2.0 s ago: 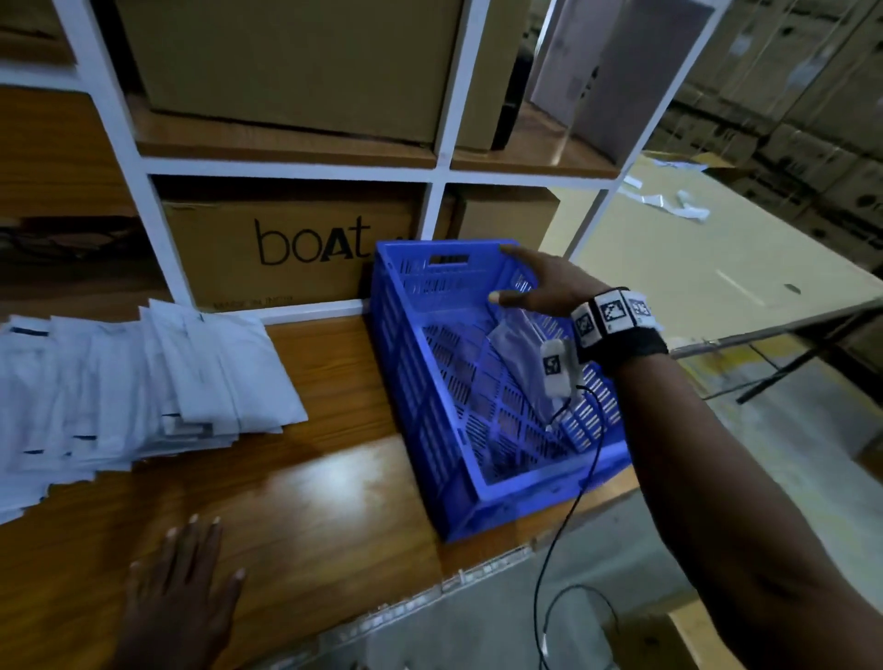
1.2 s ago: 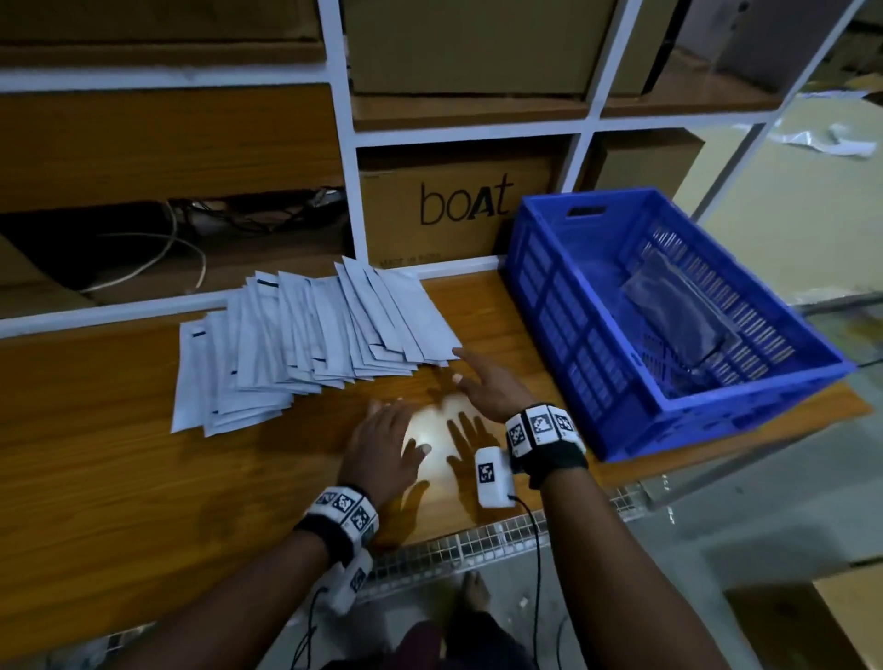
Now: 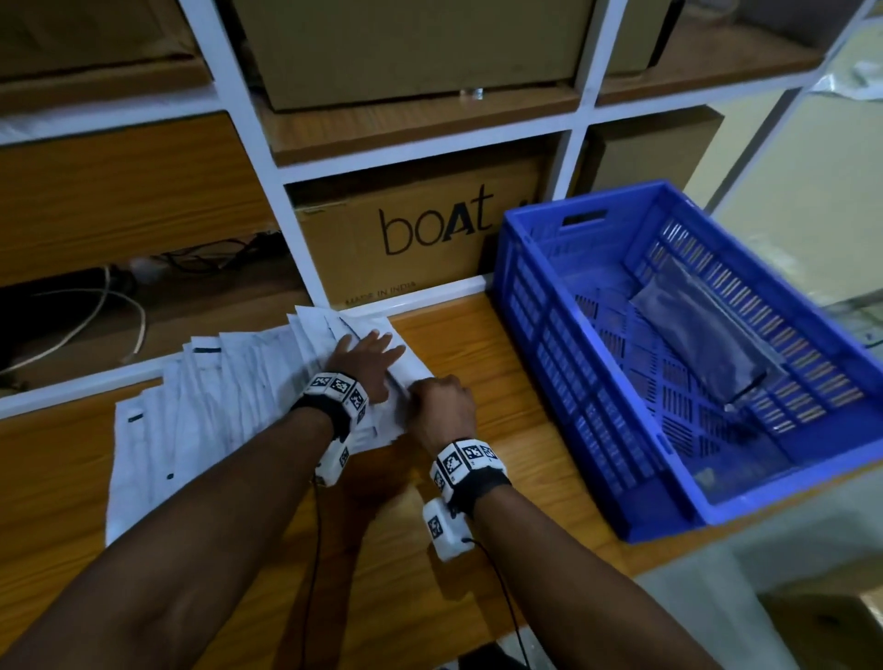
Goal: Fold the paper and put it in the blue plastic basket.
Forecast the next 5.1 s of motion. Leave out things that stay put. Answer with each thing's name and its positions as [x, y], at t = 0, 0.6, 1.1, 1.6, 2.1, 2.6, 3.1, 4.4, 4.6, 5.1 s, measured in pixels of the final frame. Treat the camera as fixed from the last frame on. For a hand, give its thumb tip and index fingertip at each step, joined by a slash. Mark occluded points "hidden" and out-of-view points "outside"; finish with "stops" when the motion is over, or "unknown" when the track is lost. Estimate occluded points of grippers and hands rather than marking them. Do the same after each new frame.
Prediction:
white paper envelope: [400, 362] [429, 442] [426, 547] [433, 554] [429, 553] [427, 553] [430, 552] [421, 545] [421, 506] [434, 552]
left hand: [381, 386]/[401, 342] [417, 467]/[417, 436] [386, 597]/[412, 533] [420, 609]/[417, 548] [421, 591]/[408, 537] [424, 583]/[411, 528] [428, 577]/[414, 526] [391, 561]/[393, 526] [379, 563]/[390, 550] [418, 586]/[419, 537]
right hand: [414, 401]/[415, 404] [464, 479]/[446, 445] [466, 607]/[442, 547] [438, 604]/[430, 548] [438, 590]/[431, 537] [435, 585]/[431, 532] [430, 584]/[429, 528] [453, 550]/[428, 510] [449, 538]/[424, 516] [439, 602]/[434, 542]

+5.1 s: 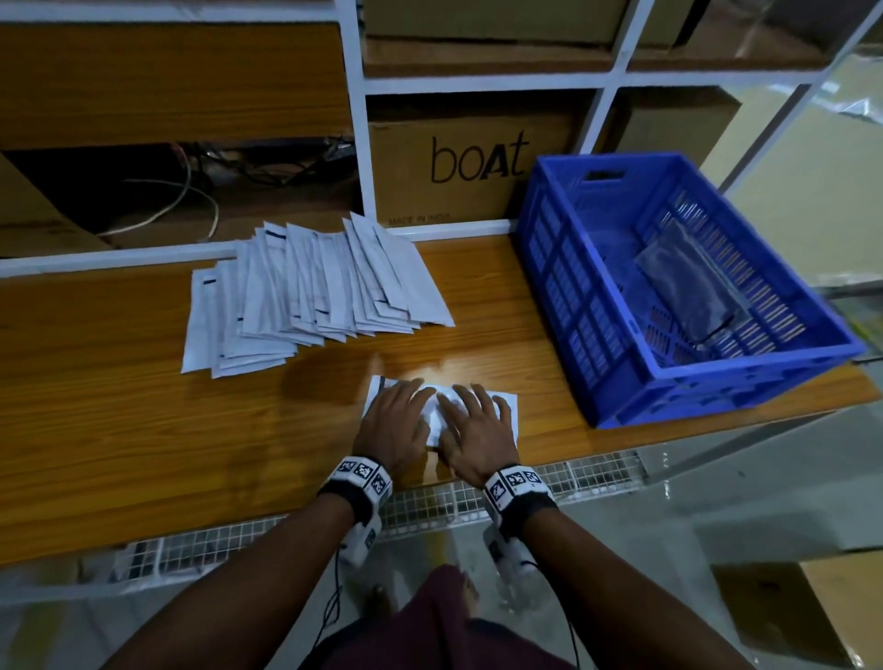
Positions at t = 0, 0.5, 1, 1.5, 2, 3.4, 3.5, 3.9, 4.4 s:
white paper envelope: [439, 413] [438, 414] [439, 412] [439, 413] [439, 414] [439, 418] [437, 418] [445, 426] [435, 385]
left hand: [425, 421]/[430, 395] [435, 420]/[430, 389] [430, 425]/[424, 394] [431, 422]/[425, 389] [430, 427]/[423, 396] [419, 415]/[411, 370] [421, 417]/[413, 369] [426, 419]/[426, 401] [407, 437]/[381, 396]
right hand: [442, 429]/[442, 397] [445, 421]/[447, 393] [447, 420]/[449, 388] [439, 426]/[441, 396] [440, 423]/[437, 392] [455, 431]/[456, 392] [454, 432]/[456, 383] [448, 424]/[439, 386] [464, 387]/[464, 386]

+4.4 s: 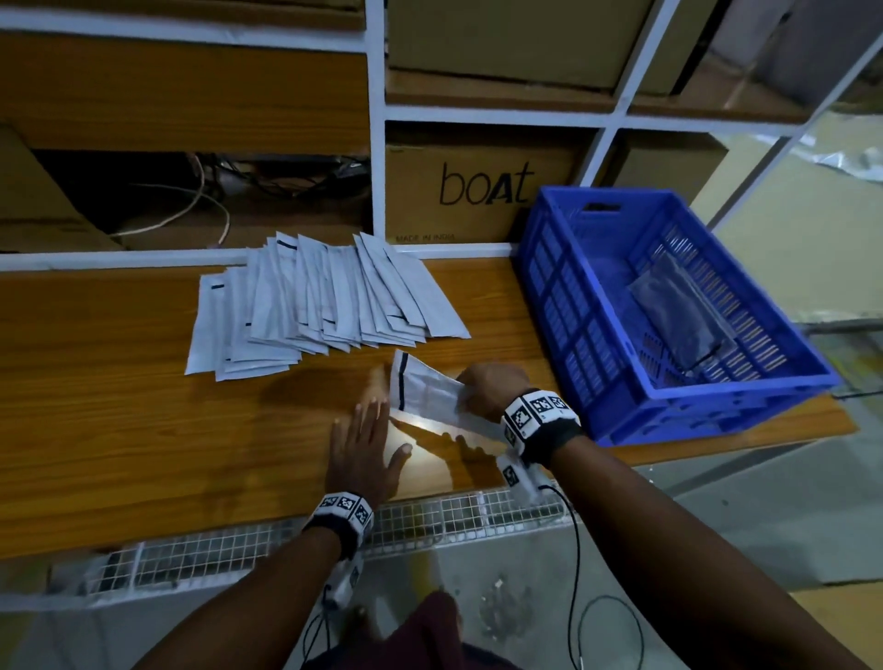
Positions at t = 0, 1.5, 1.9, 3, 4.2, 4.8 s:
white paper envelope: [439, 397] [673, 282] [662, 293] [670, 296] [681, 311] [681, 311]
right hand: [467, 400]/[467, 399] [681, 296]/[689, 288] [667, 312]/[678, 289] [658, 338]/[636, 294] [555, 265]/[574, 210] [424, 353]/[441, 309]

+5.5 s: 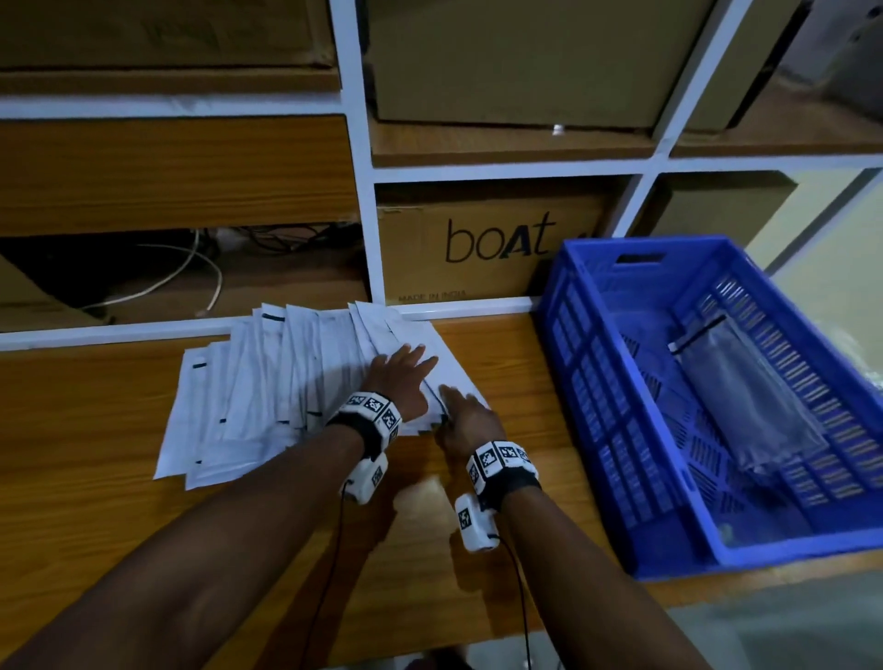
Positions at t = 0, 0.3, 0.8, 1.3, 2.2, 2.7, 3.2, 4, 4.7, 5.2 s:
white paper envelope: [444, 367] [445, 378] [454, 458] [406, 546] [418, 548] stops
left hand: [420, 391]/[436, 353] [428, 393]/[446, 356] [420, 486]/[434, 461] [388, 597]/[408, 546] [407, 578]/[405, 526] [405, 576]/[403, 526] [401, 575]/[405, 526] [401, 575]/[398, 522] [404, 582]/[403, 529] [386, 550]/[392, 504]
right hand: [441, 426]/[444, 386] [465, 416]/[452, 398] [481, 504]/[470, 450] [433, 625]/[432, 557] [419, 582]/[419, 531] [420, 579]/[423, 528] [424, 579]/[419, 529] [422, 567]/[418, 521] [422, 576]/[424, 525] [449, 570]/[441, 505]

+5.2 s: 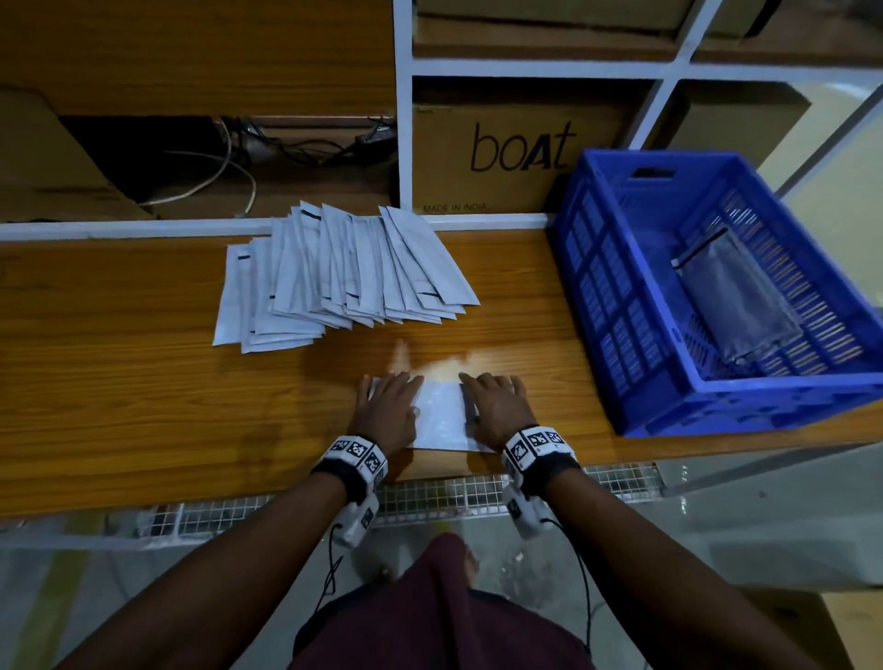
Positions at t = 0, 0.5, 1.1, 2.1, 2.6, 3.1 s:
white paper envelope: [441, 414] [440, 378] [441, 406] stops
left hand: [415, 405]/[420, 372] [404, 399]/[416, 392] [431, 413]/[429, 379] [432, 423]/[426, 384] [423, 418]/[420, 383] [425, 415]/[421, 379]
right hand: [468, 421]/[462, 372] [474, 412]/[460, 378] [442, 419]/[442, 385] [458, 418]/[463, 385] [455, 419]/[463, 386] [433, 423]/[434, 389]

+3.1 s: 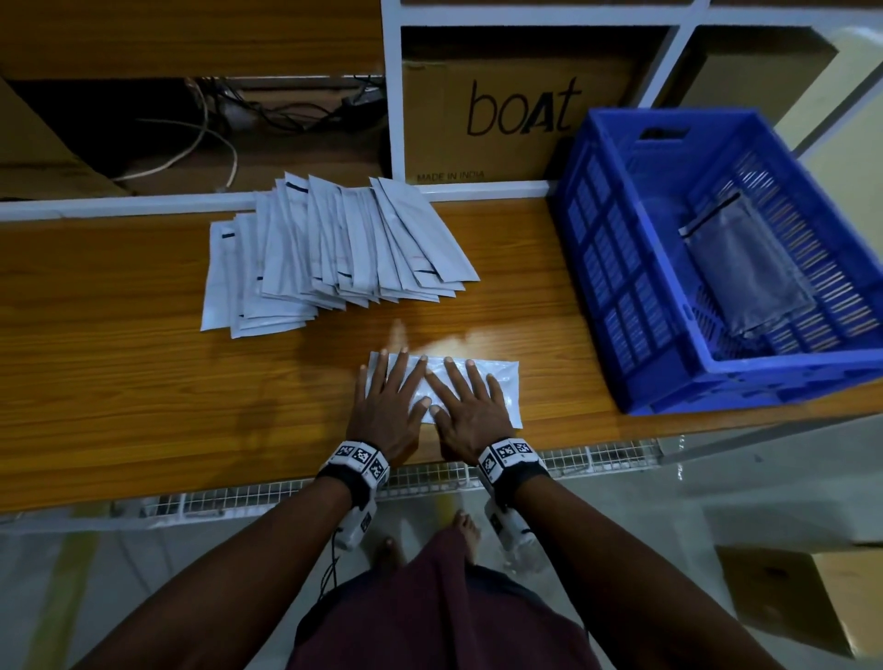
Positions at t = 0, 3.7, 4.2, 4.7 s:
white paper envelope: [441, 390] hidden hidden [725, 263]

